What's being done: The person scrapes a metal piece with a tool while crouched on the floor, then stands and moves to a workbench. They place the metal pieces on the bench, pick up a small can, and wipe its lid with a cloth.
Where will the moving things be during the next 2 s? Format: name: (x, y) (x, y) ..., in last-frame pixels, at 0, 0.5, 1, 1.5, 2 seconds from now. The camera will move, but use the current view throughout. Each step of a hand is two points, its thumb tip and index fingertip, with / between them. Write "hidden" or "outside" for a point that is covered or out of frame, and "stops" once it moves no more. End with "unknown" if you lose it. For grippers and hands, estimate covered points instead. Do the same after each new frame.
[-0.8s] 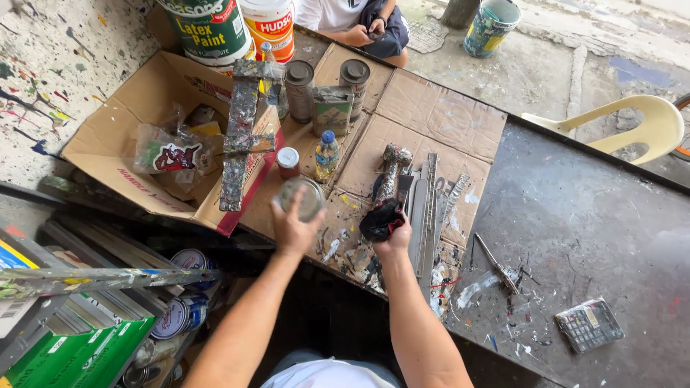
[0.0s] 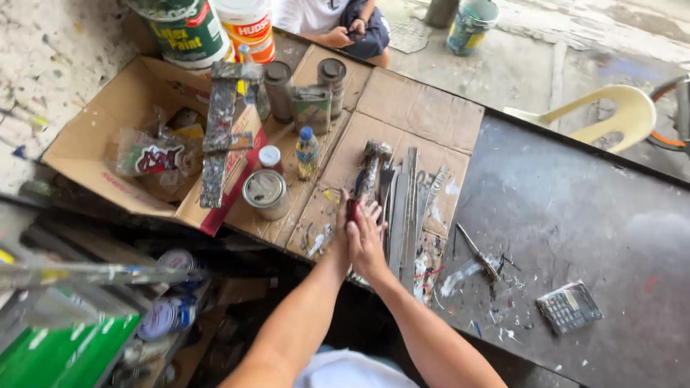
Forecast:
dark red cloth: (353, 210) (409, 198) (374, 242) (404, 204) (423, 218)
left hand: (352, 190)/(369, 193) (380, 207)/(414, 212) (408, 221)/(432, 222) (415, 221)/(407, 200) (418, 232)/(411, 194)
right hand: (352, 213)/(356, 195) (397, 198)/(396, 183) (385, 223)/(394, 211) (415, 197)/(405, 212) (418, 210)/(410, 227)

